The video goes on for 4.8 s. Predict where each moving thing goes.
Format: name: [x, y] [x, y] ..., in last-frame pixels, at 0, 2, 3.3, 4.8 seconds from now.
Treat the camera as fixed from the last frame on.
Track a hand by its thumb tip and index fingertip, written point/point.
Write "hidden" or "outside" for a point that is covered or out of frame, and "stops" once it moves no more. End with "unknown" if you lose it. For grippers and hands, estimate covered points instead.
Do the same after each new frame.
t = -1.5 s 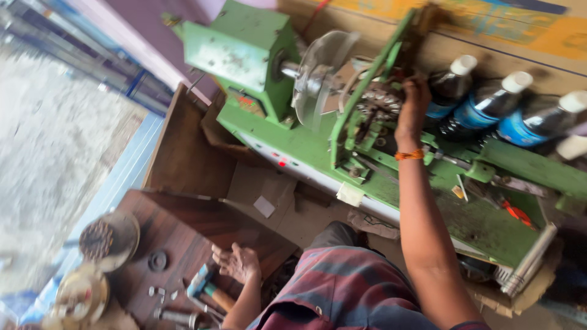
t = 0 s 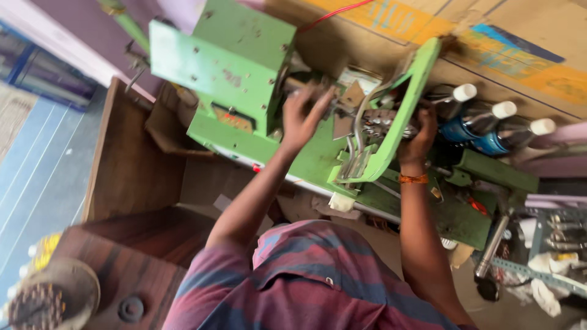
slotted metal stator core: [390, 122] [400, 132] [404, 122] [388, 117]
curved metal winding flyer arm: [310, 96] [304, 117] [305, 133] [305, 133]
left hand: [325, 96]/[322, 101] [339, 197]/[344, 164] [386, 140]/[378, 120] [378, 129]/[360, 99]

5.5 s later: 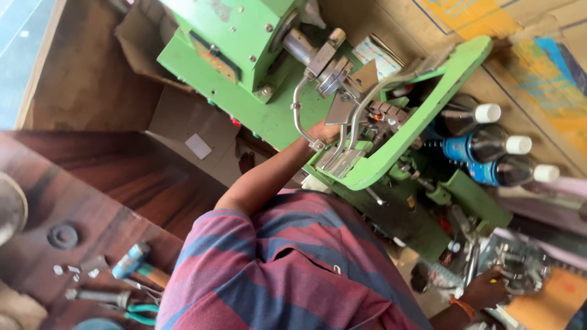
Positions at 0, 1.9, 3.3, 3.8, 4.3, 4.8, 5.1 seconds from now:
slotted metal stator core: [390, 116] [379, 119] [401, 105] [397, 107] [393, 109] [390, 104] [393, 108]
curved metal winding flyer arm: [297, 99] [297, 99] [309, 96] [308, 75] [300, 102] stops
steel lever handle: [471, 261] hidden hidden [451, 255] stops
left hand: [367, 108]/[375, 96] [422, 170]/[427, 170] [326, 30]/[344, 31] [327, 80]/[333, 63] [341, 152]/[325, 141] [327, 180]/[337, 145] [325, 179]/[336, 152]

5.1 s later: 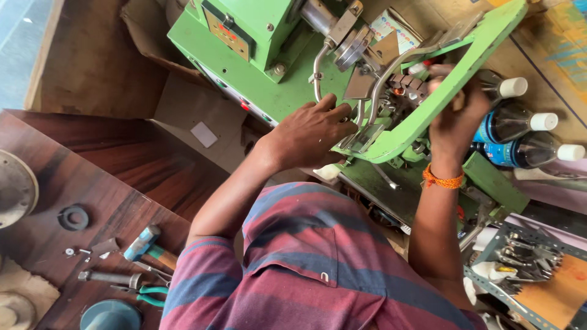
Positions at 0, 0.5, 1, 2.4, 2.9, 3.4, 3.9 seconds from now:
slotted metal stator core: [410, 87] [416, 88] [419, 80] [383, 71] [376, 80] [377, 89] [378, 88]
curved metal winding flyer arm: [317, 73] [317, 76] [327, 59] stops
left hand: [340, 160]/[352, 131] [339, 165]/[355, 127] [254, 102]/[251, 92] [223, 141]/[245, 138] [257, 145]/[261, 147] [282, 169]/[277, 163] [299, 190]/[302, 182]
right hand: [426, 79]/[435, 66] [402, 85]/[409, 79] [402, 89]/[416, 81] [382, 84]/[399, 77] [406, 85]/[399, 75] [437, 75]/[417, 77] [435, 77]/[414, 83]

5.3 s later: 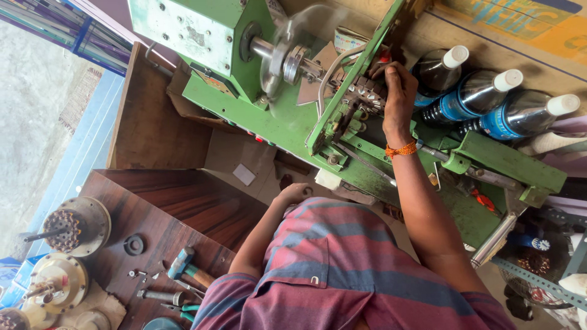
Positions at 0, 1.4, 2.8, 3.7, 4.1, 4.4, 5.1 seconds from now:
left hand: [318, 198]/[319, 186] [311, 197]/[308, 191] stops

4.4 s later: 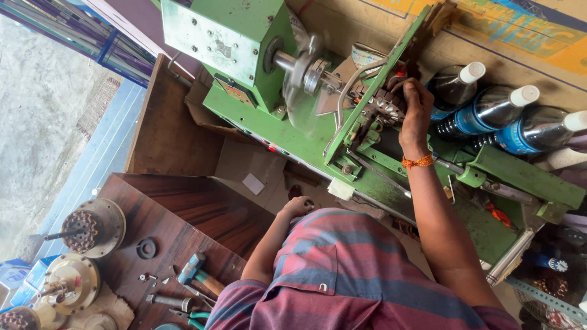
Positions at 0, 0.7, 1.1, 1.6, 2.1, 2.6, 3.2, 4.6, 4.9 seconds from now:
slotted metal stator core: [386, 107] [388, 106] [389, 105] [392, 105] [392, 100] [392, 103] [385, 105] [400, 113] [389, 104]
curved metal winding flyer arm: [295, 81] [295, 81] [295, 81] [295, 81] [295, 81] [295, 81] hidden [289, 99] [290, 101]
steel lever handle: [510, 257] [510, 257] [510, 257] [510, 257] [510, 257] [510, 257] [510, 257] outside [582, 260]
left hand: [319, 207]/[317, 200] [320, 206]/[317, 200] [320, 207]/[316, 198] [322, 204]/[318, 197] [274, 173]/[274, 169] [276, 134]/[280, 131] unknown
right hand: [408, 83]/[397, 95] [409, 83]/[398, 94] [410, 81]/[399, 90] [425, 74]/[426, 70] [439, 80]/[437, 74] [446, 88]/[432, 80] [447, 93]/[431, 89] [566, 162]/[576, 156] [377, 101]/[381, 85]

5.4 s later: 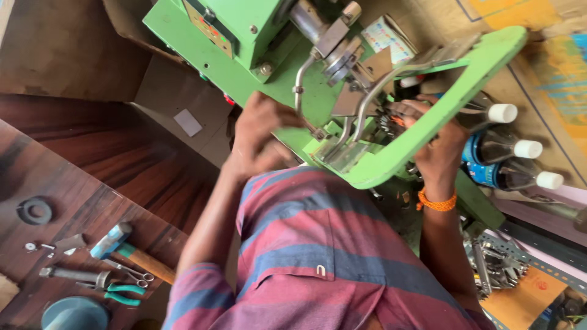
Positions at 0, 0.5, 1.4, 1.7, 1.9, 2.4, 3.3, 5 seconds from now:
slotted metal stator core: [405, 116] [419, 121] [407, 107] [407, 102] [408, 98] [406, 89] [404, 105] [410, 101]
curved metal winding flyer arm: [299, 89] [299, 89] [299, 89] [299, 89] [301, 83] [299, 87] [297, 89] [276, 102]
steel lever handle: [475, 261] hidden hidden hidden hidden hidden [439, 267] [410, 283]
left hand: [298, 151]/[301, 123] [381, 130]/[378, 115] [371, 107]/[377, 106] [362, 92]/[374, 82] [308, 78]/[333, 57] [282, 69]/[312, 48] [300, 76]/[327, 69] outside/[340, 5]
right hand: [404, 118]/[410, 103] [420, 126]/[423, 109] [416, 111]/[419, 94] [412, 108]/[417, 89] [413, 104]/[417, 86] [412, 91]/[411, 74] [452, 269]/[428, 264] [398, 103]/[403, 95]

